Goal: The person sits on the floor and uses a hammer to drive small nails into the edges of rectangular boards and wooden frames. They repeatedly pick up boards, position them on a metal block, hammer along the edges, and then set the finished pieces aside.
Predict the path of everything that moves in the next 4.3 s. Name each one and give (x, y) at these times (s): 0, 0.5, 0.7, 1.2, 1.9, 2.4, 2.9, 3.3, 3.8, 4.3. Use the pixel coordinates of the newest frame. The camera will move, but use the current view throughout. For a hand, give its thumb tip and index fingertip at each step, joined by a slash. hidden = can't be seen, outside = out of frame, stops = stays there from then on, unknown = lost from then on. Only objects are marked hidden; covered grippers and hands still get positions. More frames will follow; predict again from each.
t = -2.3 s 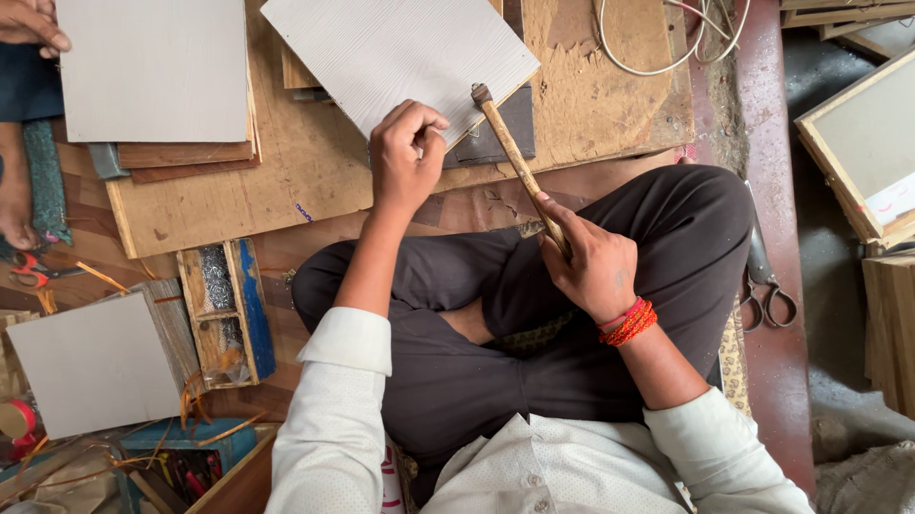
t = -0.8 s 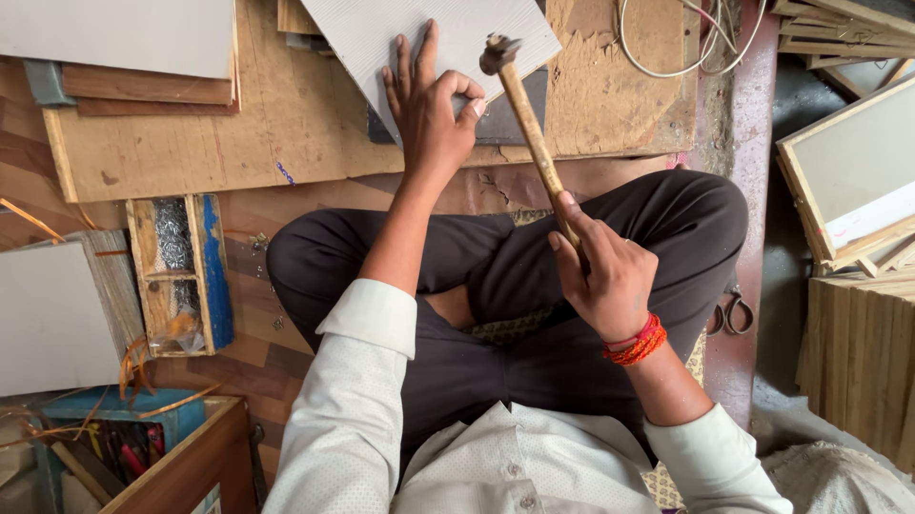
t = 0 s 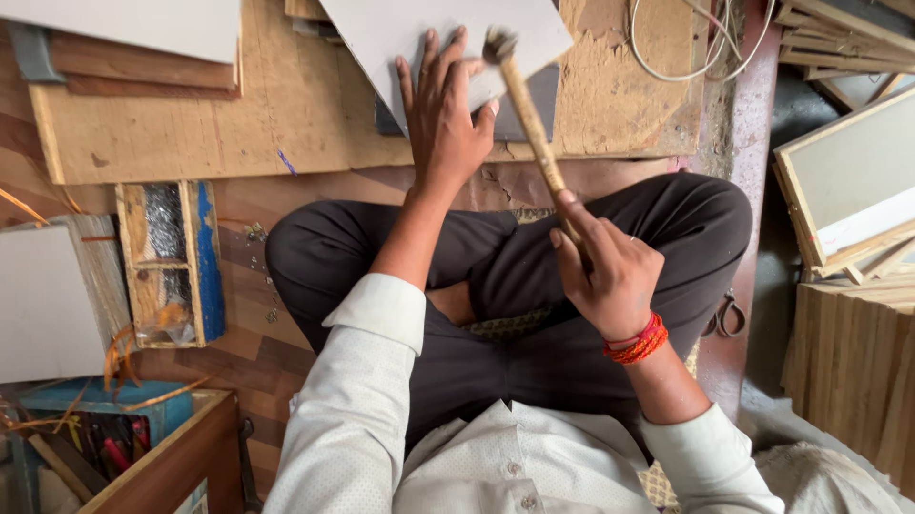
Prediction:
wooden-handled hammer: (549, 170) (546, 176) (562, 164) (565, 182) (590, 187) (608, 150) (566, 244) (531, 362) stops
white board with wooden frame attached: (440, 21) (439, 20) (440, 20) (448, 30) (440, 21) (441, 19) (435, 21) outside (785, 151) (891, 178)
left hand: (491, 102)/(476, 72) (492, 102)/(478, 71) (483, 100)/(478, 66) (462, 100)/(472, 42) (493, 108)/(488, 75) (495, 103)/(490, 76) (392, 164)/(358, 128) (416, 136)/(392, 98) (665, 416)/(693, 313) (527, 292)/(528, 229)
right hand: (557, 229)/(565, 192) (558, 226)/(561, 193) (569, 228)/(578, 197) (563, 236)/(570, 201) (579, 239)/(607, 192) (600, 183)/(623, 134) (561, 289)/(575, 239) (552, 378)/(558, 335) (758, 296)/(745, 283) (836, 239)/(821, 226)

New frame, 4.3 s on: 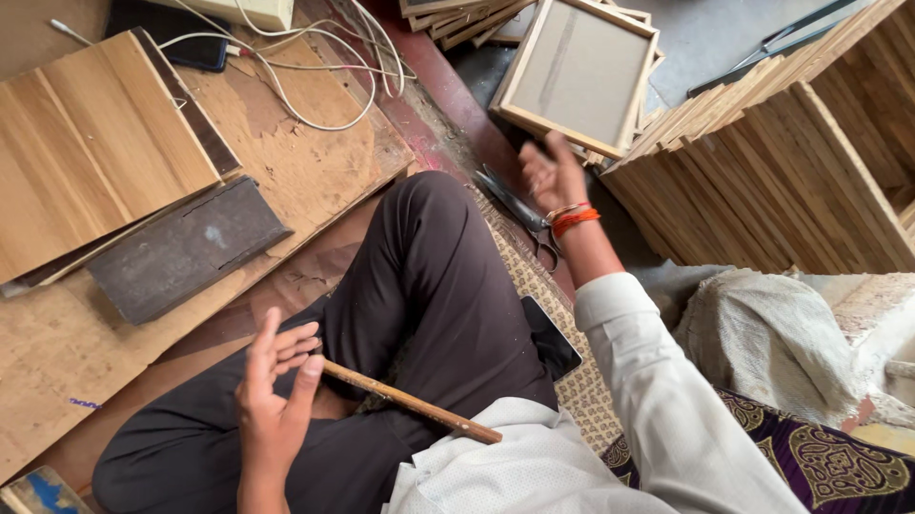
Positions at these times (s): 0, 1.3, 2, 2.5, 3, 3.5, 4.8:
empty rectangular wooden frame: hidden (318, 229) (296, 277) (193, 284) (57, 210) (92, 187) (106, 181)
left hand: (316, 359)/(276, 312) (171, 351)/(199, 306) (156, 357)/(174, 330) (27, 382)/(34, 353) (55, 343)/(36, 312) outside outside
right hand: (543, 140)/(534, 137) (408, 363)/(378, 350) (394, 234)/(384, 220) (220, 121)/(224, 104) (251, 199)/(236, 194) (268, 197)/(240, 167) (264, 186)/(249, 178)

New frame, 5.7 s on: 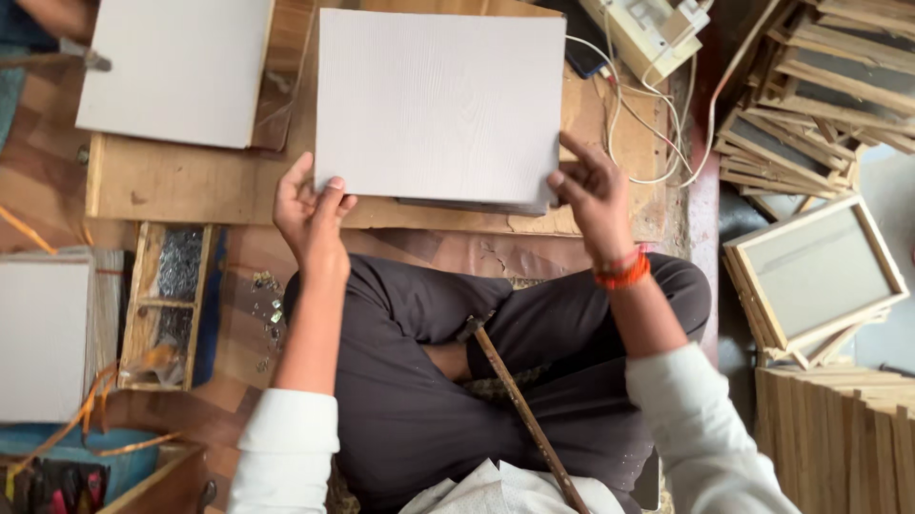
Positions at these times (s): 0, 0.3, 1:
plain white rectangular board: (439, 106) (465, 109) (460, 110)
left hand: (347, 186)/(320, 163) (370, 199)/(363, 174) (349, 188)/(339, 169)
right hand: (547, 177)/(558, 136) (552, 195)/(552, 173) (535, 197)/(532, 189)

